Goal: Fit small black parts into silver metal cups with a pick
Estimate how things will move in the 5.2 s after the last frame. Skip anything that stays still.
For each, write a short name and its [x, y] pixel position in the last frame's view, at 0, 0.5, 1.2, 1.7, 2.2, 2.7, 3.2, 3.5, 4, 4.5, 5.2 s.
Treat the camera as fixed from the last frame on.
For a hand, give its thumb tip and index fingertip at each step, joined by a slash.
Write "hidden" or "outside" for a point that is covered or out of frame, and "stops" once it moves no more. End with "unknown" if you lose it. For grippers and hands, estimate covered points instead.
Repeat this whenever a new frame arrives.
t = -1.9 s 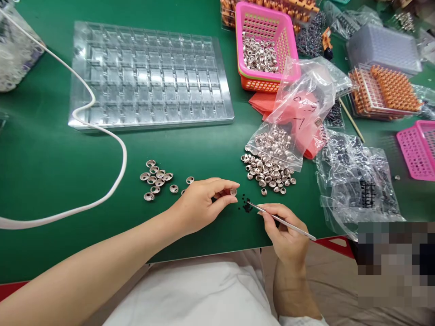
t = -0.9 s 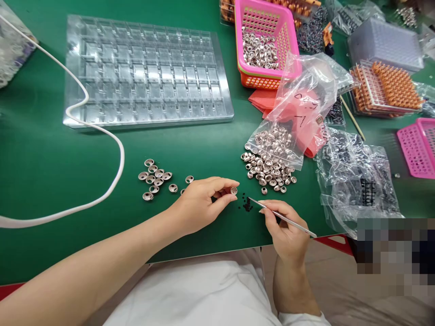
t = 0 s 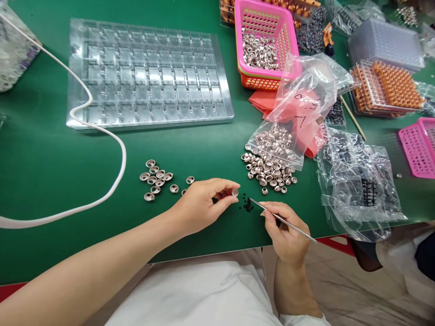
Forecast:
metal tweezers: [283, 220] [284, 230] [279, 232] [279, 234] [304, 242] [270, 255] [267, 261] [268, 263] [266, 261] [268, 261] [269, 264]
silver metal cup: [235, 192] [240, 204] [240, 205] [240, 205] [242, 209] [246, 224] [245, 227] [247, 229] [245, 228] [246, 229] [248, 232]
left hand: [235, 197]/[240, 190] [241, 208]/[243, 204] [242, 208]/[244, 205] [242, 209]/[244, 204] [244, 217]/[245, 210] [251, 229]/[251, 224] [249, 231]/[251, 228] [250, 232]/[252, 231] [248, 230]/[251, 231] [249, 231]/[252, 232] [251, 234]/[253, 235]
right hand: [267, 214]/[267, 210] [265, 223]/[266, 220] [260, 224]/[259, 220] [259, 224]/[259, 220] [284, 227]/[276, 217] [254, 236]/[248, 237] [254, 245]/[247, 246] [254, 249]/[249, 249] [254, 253]/[247, 248] [257, 250]/[249, 248] [256, 249]/[250, 252]

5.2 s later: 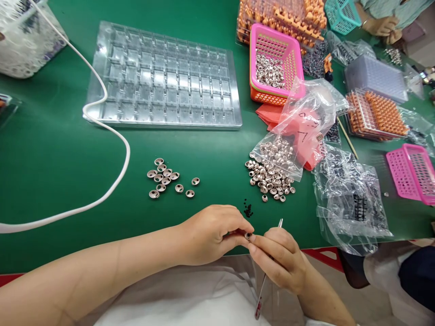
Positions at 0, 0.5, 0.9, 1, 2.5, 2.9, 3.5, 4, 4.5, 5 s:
left hand: [252, 238]/[254, 239] [250, 236]/[252, 236] [251, 235]/[252, 235] [251, 236]/[252, 235] [251, 236]/[252, 230] [251, 237]/[252, 233] [253, 239]/[253, 235] [252, 238]/[253, 237] stops
right hand: [255, 255]/[249, 257] [256, 256]/[248, 252] [256, 258]/[249, 251] [256, 257]/[248, 251] [260, 244]/[254, 244] [255, 250]/[247, 249] [254, 255]/[248, 254] [258, 258]/[249, 253] [258, 259]/[249, 252] [256, 255]/[249, 253]

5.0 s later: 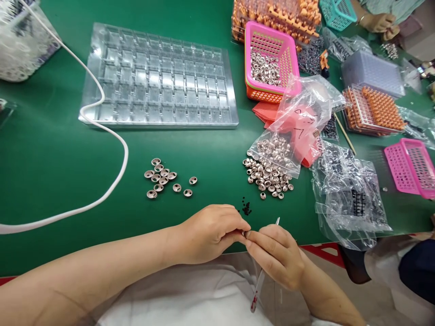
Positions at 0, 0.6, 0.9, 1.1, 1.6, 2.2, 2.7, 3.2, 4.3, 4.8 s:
metal tweezers: [264, 266] [262, 261] [263, 260] [264, 259] [316, 247] [314, 246] [293, 239] [289, 250] [286, 260] [287, 261]
silver metal cup: [245, 234] [244, 230] [246, 231] [245, 231] [247, 228] [246, 224] [244, 220] stops
left hand: [248, 233]/[250, 236] [248, 233]/[250, 231] [247, 235]/[249, 231] [247, 235]/[250, 233] [251, 236]/[252, 230] [246, 232]/[249, 225] [245, 225]/[248, 221] stops
right hand: [254, 252]/[247, 250] [255, 249]/[245, 243] [254, 246]/[245, 244] [254, 244]/[244, 241] [313, 246]/[287, 230] [328, 255]/[290, 229] [285, 241]/[289, 234] [271, 242]/[270, 238] [265, 243]/[268, 238] [268, 245]/[268, 240]

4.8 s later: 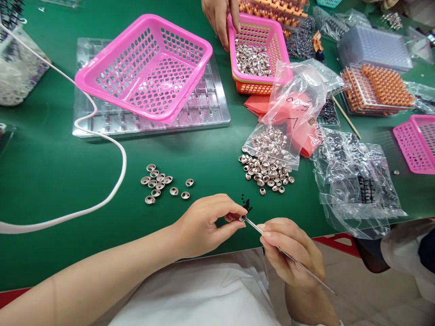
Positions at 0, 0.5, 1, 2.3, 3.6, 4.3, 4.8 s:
metal tweezers: [289, 256] [287, 257] [285, 264] [288, 256] [313, 255] [271, 259] [267, 260]
silver metal cup: [243, 217] [243, 217] [242, 217] [243, 217] [245, 222] [247, 228] [247, 228]
left hand: [243, 222]/[248, 218] [245, 222]/[251, 217] [244, 221]/[250, 215] [245, 222]/[251, 217] [245, 227]/[251, 221] [247, 232]/[252, 225] [249, 232]/[251, 228]
right hand: [269, 241]/[267, 236] [267, 242]/[263, 238] [265, 243]/[262, 241] [267, 242]/[267, 237] [289, 241]/[278, 230] [257, 244]/[249, 242] [257, 249]/[249, 246]

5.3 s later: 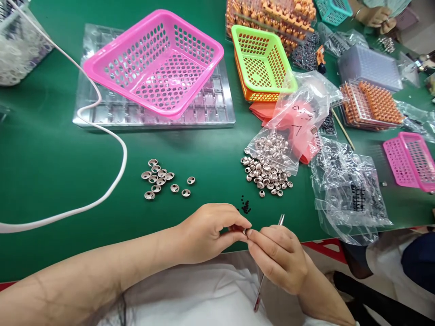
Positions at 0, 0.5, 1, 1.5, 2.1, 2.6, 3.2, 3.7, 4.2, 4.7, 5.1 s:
metal tweezers: [268, 264] [269, 265] [272, 265] [269, 262] [273, 264] [268, 262] [300, 272] [307, 224] [288, 228] [297, 236] [292, 238]
silver metal cup: [246, 232] [246, 234] [246, 234] [246, 233] [247, 233] [247, 233] [247, 232] [242, 213] [241, 212] [241, 214] [243, 216]
left hand: [249, 236]/[252, 232] [250, 236]/[253, 236] [250, 239]/[252, 235] [248, 237]/[252, 234] [247, 239]/[251, 234] [248, 238]/[252, 233] [250, 240]/[253, 232] [242, 218]/[246, 214] [241, 216]/[246, 211] [242, 217]/[247, 212] [243, 221]/[250, 214]
right hand: [257, 253]/[249, 251] [258, 258]/[249, 254] [260, 255]/[252, 257] [257, 253]/[251, 251] [261, 253]/[252, 257] [259, 256]/[248, 251] [282, 254]/[272, 244] [331, 226]/[292, 215] [264, 219]/[268, 217] [269, 231]/[276, 227] [262, 231]/[267, 228]

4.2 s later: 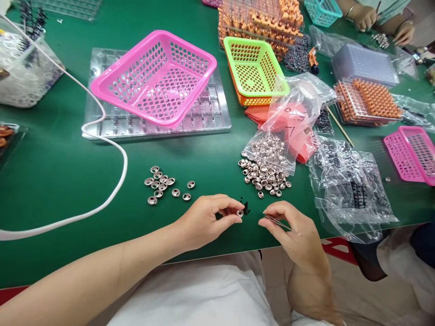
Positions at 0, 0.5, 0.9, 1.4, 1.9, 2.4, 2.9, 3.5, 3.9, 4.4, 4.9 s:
metal tweezers: [287, 227] [295, 234] [289, 236] [286, 234] [288, 241] [285, 242] [286, 247] [283, 258] [282, 263] [277, 263] [281, 264]
right hand: [263, 219]/[267, 217] [268, 231]/[274, 226] [261, 231]/[264, 227] [258, 228]/[262, 225] [260, 231]/[266, 228] [258, 233]/[263, 229] [259, 234]/[263, 230] [257, 238]/[261, 237] stops

